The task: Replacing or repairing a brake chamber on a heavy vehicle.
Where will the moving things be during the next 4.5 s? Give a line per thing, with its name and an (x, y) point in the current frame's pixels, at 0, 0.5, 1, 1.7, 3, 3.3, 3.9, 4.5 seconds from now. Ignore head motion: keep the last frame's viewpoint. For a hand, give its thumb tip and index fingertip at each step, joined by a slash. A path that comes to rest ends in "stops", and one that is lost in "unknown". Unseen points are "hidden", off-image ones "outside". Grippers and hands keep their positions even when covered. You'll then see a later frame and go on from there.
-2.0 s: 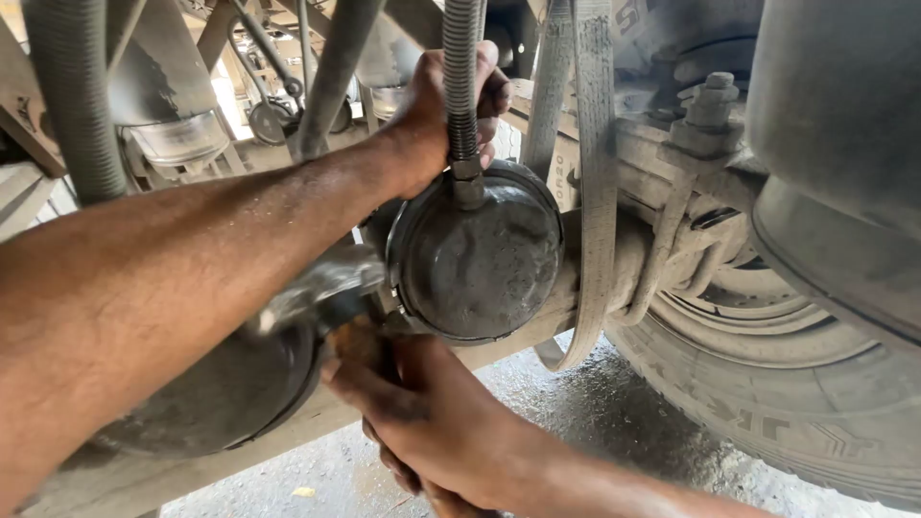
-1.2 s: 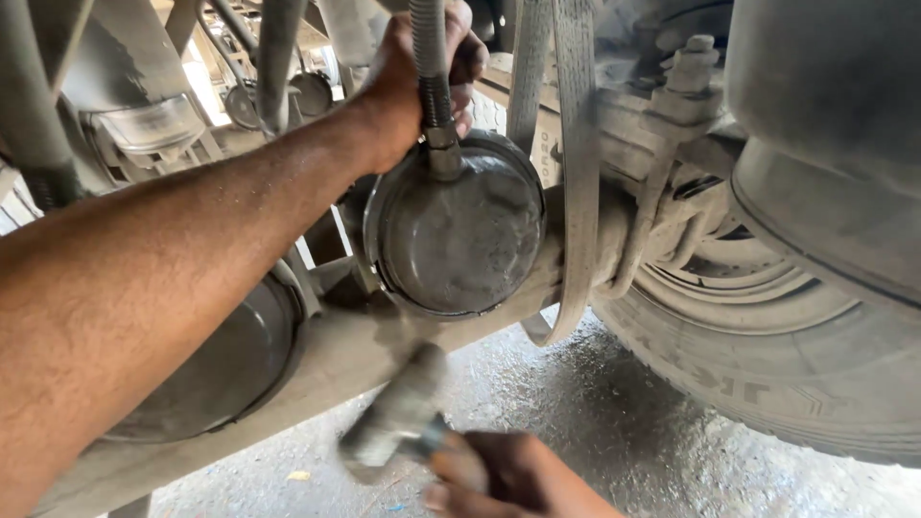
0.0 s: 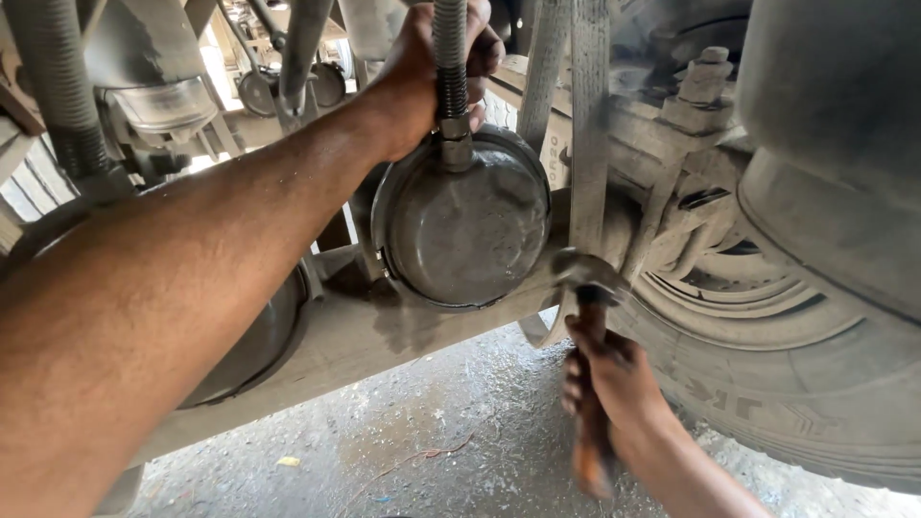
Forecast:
hammer with wooden handle: (591, 334) (561, 401) (408, 380) (409, 393) hidden hidden hidden hidden
left hand: outside/(484, 45) outside/(492, 53) outside/(478, 46) (479, 2)/(481, 57) (474, 88)/(482, 108) outside/(475, 33) outside/(485, 38) outside/(490, 43)
right hand: (570, 330)/(570, 345) (547, 444)/(555, 441) (459, 434)/(448, 422) (448, 417)/(441, 418) unknown

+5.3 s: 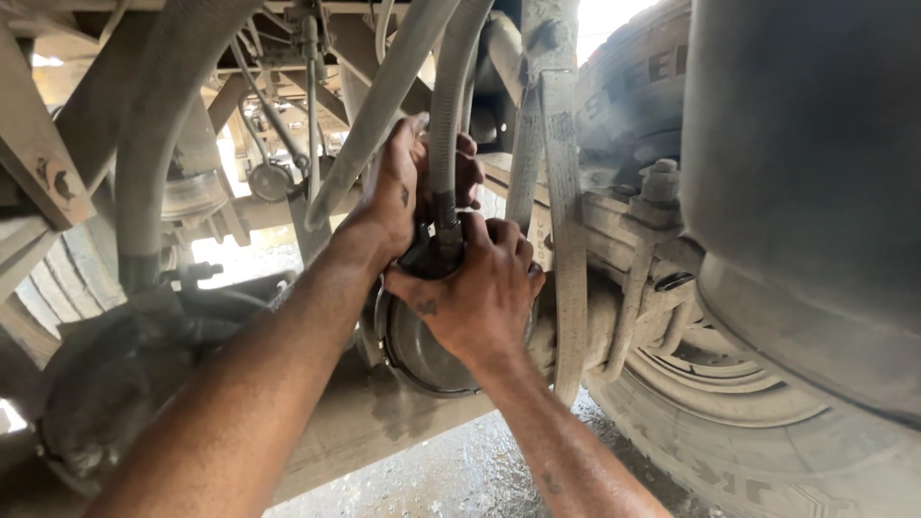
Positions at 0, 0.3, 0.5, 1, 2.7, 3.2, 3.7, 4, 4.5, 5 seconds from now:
dark clamp bolt: hidden hidden hidden hidden hidden hidden hidden hidden (371, 190) (344, 246)
left hand: (414, 107)/(469, 147) (395, 108)/(462, 140) (391, 115)/(445, 135) (406, 138)/(454, 155) unknown
right hand: (386, 290)/(464, 233) (385, 284)/(455, 230) (383, 279)/(458, 233) (382, 284)/(458, 236) (386, 387)/(470, 327) (354, 355)/(427, 310) (367, 317)/(444, 261) (395, 309)/(450, 256) (362, 320)/(445, 256) (379, 314)/(446, 255)

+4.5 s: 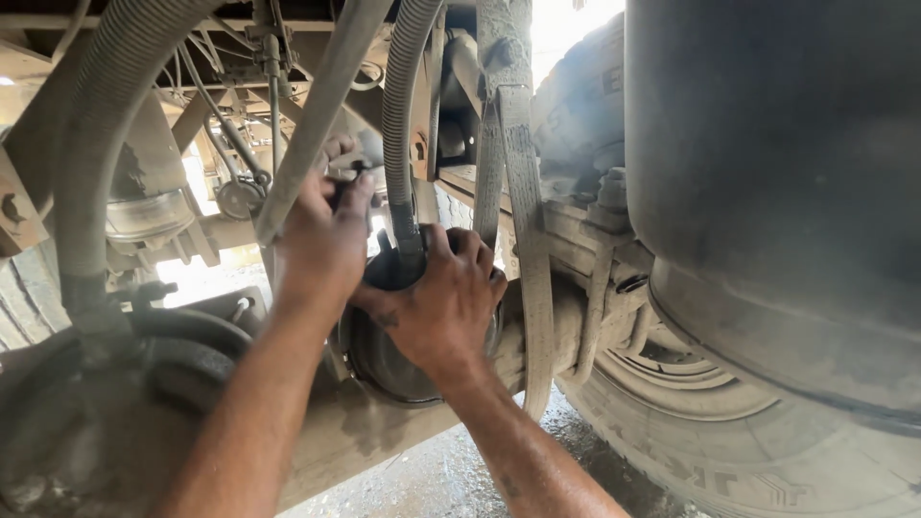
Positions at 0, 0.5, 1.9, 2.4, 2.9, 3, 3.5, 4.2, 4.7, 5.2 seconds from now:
dark clamp bolt: (353, 171) (326, 227) (356, 247) (359, 246) (361, 247) (361, 245) (363, 245) (400, 214) (425, 194) (436, 186)
left hand: (369, 181)/(353, 158) (343, 222)/(326, 209) (340, 257)/(331, 246) (350, 258)/(343, 246) (347, 261)/(345, 246) (342, 269)/(346, 249) (334, 260)/(342, 252) (375, 164)/(375, 145) (442, 167)/(447, 160) (439, 211)/(435, 169)

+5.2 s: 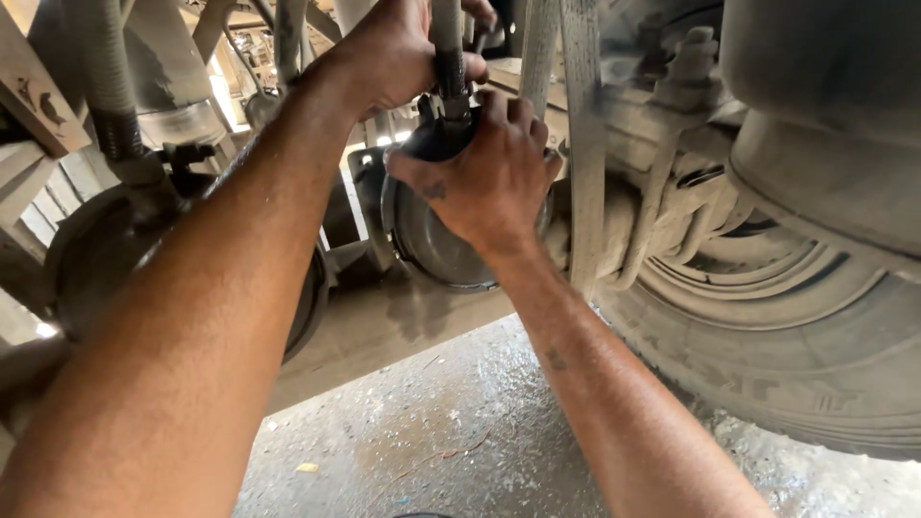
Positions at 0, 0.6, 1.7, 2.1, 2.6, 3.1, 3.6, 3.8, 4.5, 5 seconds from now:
dark clamp bolt: (479, 39) (479, 72) (482, 90) (464, 90) (464, 94) (460, 97) stops
left hand: (482, 70)/(479, 16) (491, 98)/(505, 45) (481, 96)/(485, 80) (471, 83)/(458, 79) (444, 116)/(426, 63) (445, 100)/(443, 92) (475, 81)/(460, 86) (438, 59)/(462, 80) (354, 126)/(351, 100) (475, 248)/(364, 193)
right hand: (383, 166)/(478, 109) (391, 185)/(506, 84) (383, 169)/(512, 82) (377, 175)/(487, 87) (371, 174)/(483, 95) (368, 178)/(474, 103) (375, 183)/(480, 110) (379, 181)/(480, 101) (376, 172)/(484, 117) (378, 173)/(470, 121)

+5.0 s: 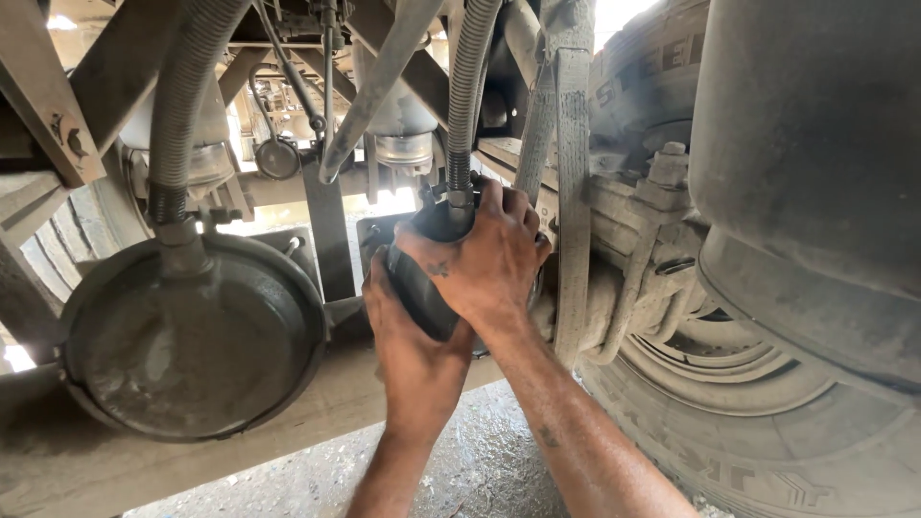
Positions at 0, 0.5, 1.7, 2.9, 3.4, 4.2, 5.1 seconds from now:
right hand: (392, 237)/(477, 194) (394, 223)/(471, 199) (399, 200)/(446, 196) (405, 218)/(441, 197) (416, 221)/(438, 198) (417, 225)/(446, 190) (433, 184)/(454, 190)

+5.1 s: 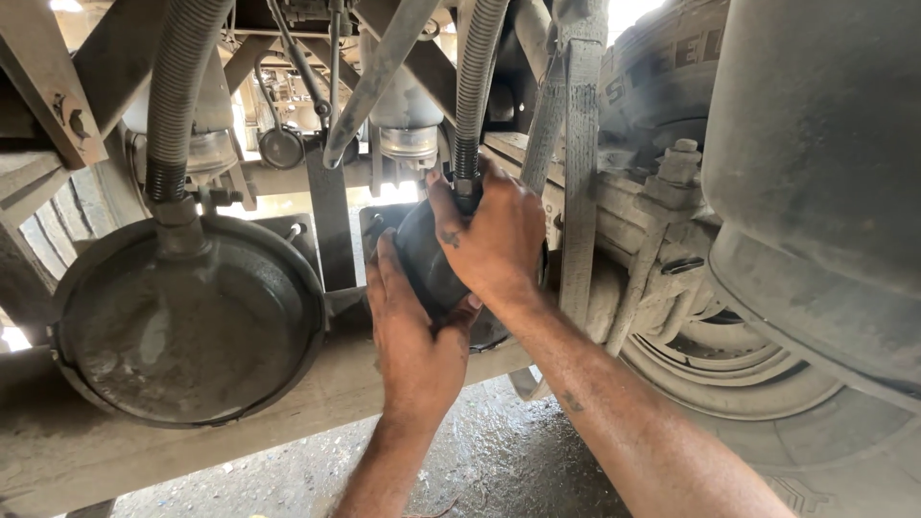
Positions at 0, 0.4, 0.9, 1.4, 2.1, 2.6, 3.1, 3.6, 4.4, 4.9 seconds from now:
left hand: (472, 298)/(379, 236) (468, 300)/(375, 239) (469, 299)/(374, 240) (473, 304)/(368, 236) (310, 420)/(341, 361) outside outside outside unknown

